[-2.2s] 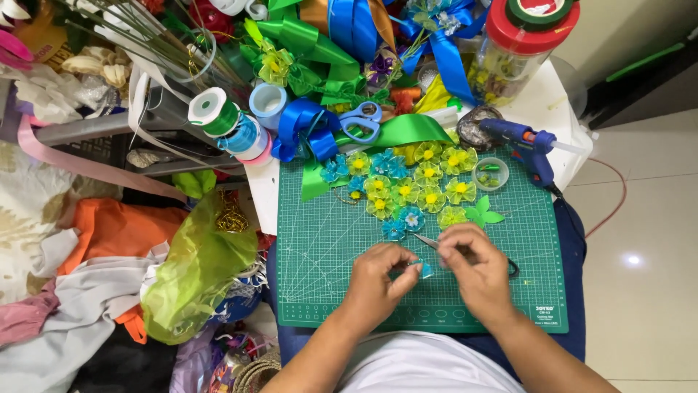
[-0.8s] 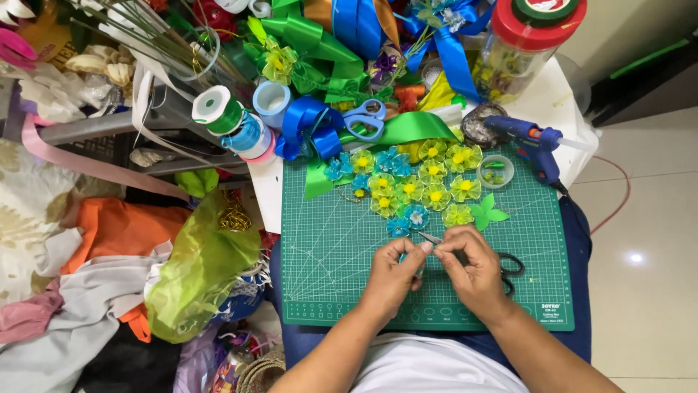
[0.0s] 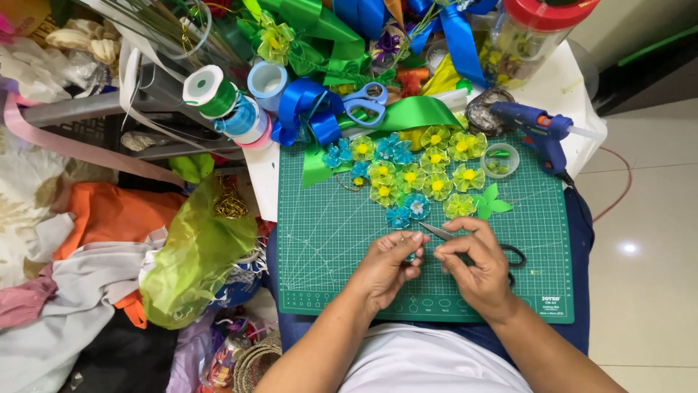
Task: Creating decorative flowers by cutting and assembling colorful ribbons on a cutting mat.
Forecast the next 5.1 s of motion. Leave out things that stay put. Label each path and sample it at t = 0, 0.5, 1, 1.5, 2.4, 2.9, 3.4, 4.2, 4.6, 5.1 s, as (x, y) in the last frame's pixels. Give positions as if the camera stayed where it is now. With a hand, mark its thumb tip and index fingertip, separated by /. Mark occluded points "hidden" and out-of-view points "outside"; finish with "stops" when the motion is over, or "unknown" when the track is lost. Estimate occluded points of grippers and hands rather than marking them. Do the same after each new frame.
small blue ribbon flower: (411, 257) hidden hidden hidden hidden hidden hidden (399, 264) (403, 271) (407, 284)
left hand: (421, 234)/(425, 239) (422, 240)/(428, 240) (417, 245)/(426, 246) (417, 247)/(422, 246) (424, 245)/(425, 244) (442, 255)/(439, 246) (434, 251)/(434, 248) (397, 233)/(397, 235) (406, 242)/(405, 239) (422, 251)/(421, 246)
right hand: (439, 250)/(439, 251) (431, 245)/(433, 244) (426, 245)/(428, 242) (427, 247)/(426, 241) (440, 241)/(432, 245) (445, 245)/(438, 248) (443, 249)/(437, 250) (433, 268)/(423, 261) (442, 264)/(429, 254) (445, 241)/(437, 238)

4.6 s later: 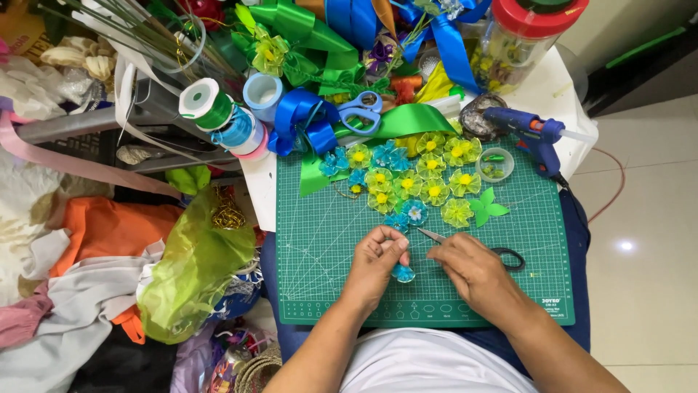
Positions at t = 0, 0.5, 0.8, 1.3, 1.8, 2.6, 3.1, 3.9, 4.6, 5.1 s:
small blue ribbon flower: (404, 273) (408, 286) (415, 297) (418, 282) (418, 278) (418, 273) (418, 275) hidden hidden (419, 267)
left hand: (406, 244)/(405, 242) (422, 253)/(421, 248) (437, 265)/(435, 267) (426, 248)/(426, 249) (420, 251)/(421, 252) (420, 249)/(421, 249) (422, 253)/(423, 252) (429, 262)/(426, 260) (426, 262)/(419, 249) (426, 271)/(424, 229)
right hand: (442, 266)/(429, 255) (444, 243)/(437, 240) (441, 238)/(431, 235) (445, 262)/(436, 253) (429, 265)/(427, 263) (432, 264)/(421, 263) (426, 269)/(425, 265) (432, 268)/(425, 259) (427, 264)/(425, 256) (438, 264)/(439, 259)

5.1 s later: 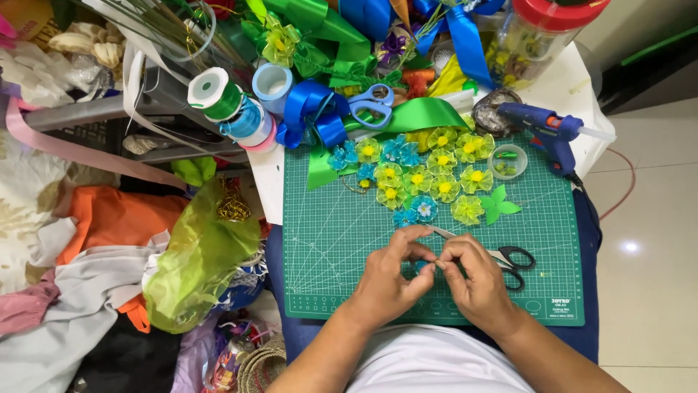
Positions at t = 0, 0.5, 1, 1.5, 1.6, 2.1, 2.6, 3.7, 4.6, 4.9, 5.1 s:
small blue ribbon flower: (422, 266) (429, 269) (436, 273) (444, 279) (443, 280) (441, 285) (430, 275) (429, 298) (429, 282) (429, 279) (427, 275)
left hand: (429, 270)/(428, 228) (434, 271)/(422, 225) (438, 271)/(414, 227) (442, 267)/(428, 240) (441, 268)/(437, 243) (442, 267)/(443, 269) (412, 243)/(421, 251) (436, 268)/(436, 268) (428, 255)/(430, 254) (426, 253)/(429, 252) (423, 251)/(426, 251)
right hand: (441, 264)/(442, 258) (443, 264)/(449, 259) (447, 262)/(453, 259) (450, 263)/(457, 259) (451, 262)/(456, 262) (447, 269)/(451, 269) (444, 280)/(453, 281) (445, 253)/(443, 251) (436, 267)/(432, 260) (436, 263)/(434, 258) (433, 267)/(430, 262)

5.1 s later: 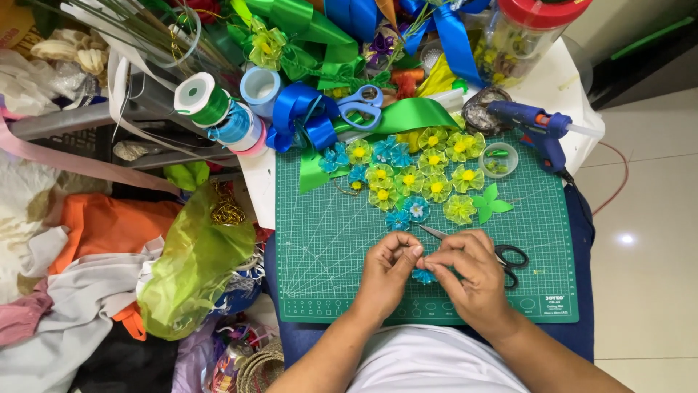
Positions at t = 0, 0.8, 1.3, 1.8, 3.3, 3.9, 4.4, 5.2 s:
small blue ribbon flower: (423, 275) (422, 273) hidden hidden (445, 262) (447, 273) (437, 268) (427, 259)
left hand: (419, 251)/(422, 251) (420, 254)/(424, 253) (424, 266)/(425, 262) (430, 264)/(427, 258) (435, 267)/(425, 243) (446, 266)/(448, 257) (425, 248)/(432, 252) (434, 259)/(433, 254)
right hand: (428, 267)/(426, 262) (430, 273)/(427, 267) (433, 277)/(411, 243) (432, 266)/(426, 241) (442, 256)/(445, 256) (448, 262)/(450, 263) (447, 264)/(446, 266) (434, 266)/(431, 256)

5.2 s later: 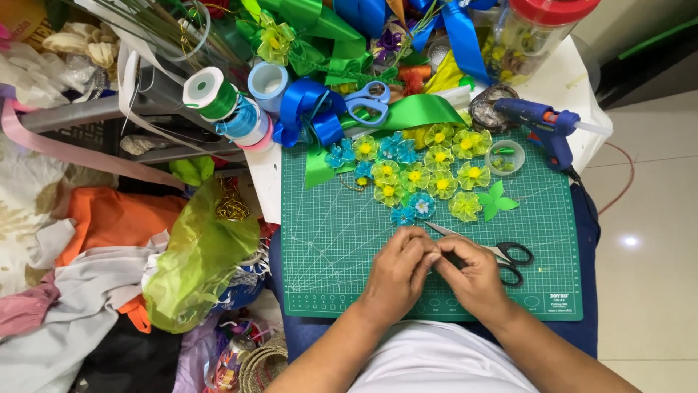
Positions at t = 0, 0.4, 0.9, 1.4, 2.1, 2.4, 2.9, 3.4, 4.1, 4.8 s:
small blue ribbon flower: (428, 255) (424, 251) (432, 266) (419, 254) (418, 282) (417, 281) (421, 283) (421, 282) (424, 271) (423, 271)
left hand: (435, 254)/(434, 250) (436, 256)/(430, 241) (437, 255)/(437, 250) (418, 236)/(422, 239) (430, 257)/(429, 269) (430, 256)/(427, 272) (430, 259)/(430, 273) (430, 257)/(433, 269) (428, 247)/(436, 257) (425, 247)/(430, 258)
right hand: (435, 262)/(432, 252) (438, 247)/(434, 252) (445, 242)/(443, 247) (439, 247)/(440, 246) (444, 244)/(436, 241) (438, 241)/(426, 235) (437, 260)/(430, 251) stops

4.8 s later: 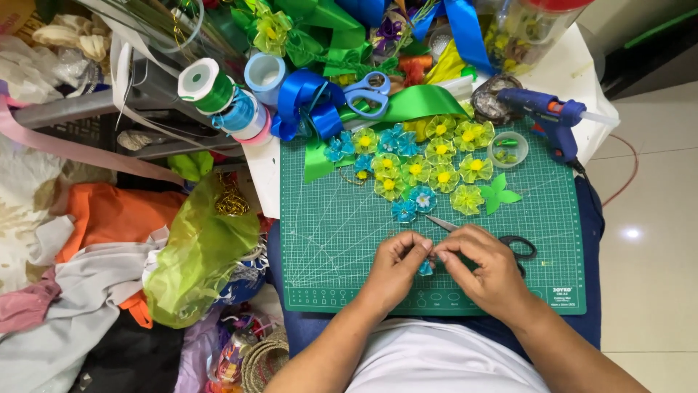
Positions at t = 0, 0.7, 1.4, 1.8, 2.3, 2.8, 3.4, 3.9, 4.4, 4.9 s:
small blue ribbon flower: (425, 267) (430, 268) (435, 269) (439, 278) (445, 270) (430, 237) (430, 244) (424, 246) (408, 239) (390, 226)
black-handled scissors: (485, 242) (485, 242) (485, 242) (485, 242) (485, 242) (485, 242) (485, 242) (485, 242) (485, 242) (510, 262)
left hand: (428, 243)/(433, 254) (434, 248)/(438, 260) (437, 249)/(441, 252) (444, 257)/(448, 254) (433, 249)/(438, 251) (408, 232)/(413, 236) (441, 252)/(435, 225) (436, 257)/(421, 225) (413, 248)/(407, 215) (396, 236)/(386, 201)
right hand: (441, 251)/(435, 252) (437, 254)/(418, 235) (448, 247)/(446, 246) (451, 254)/(453, 255) (446, 249)/(445, 250) (445, 242)/(443, 240) (437, 244)/(431, 243) (451, 234)/(447, 235) (514, 265)/(524, 240) (544, 289)/(549, 269)

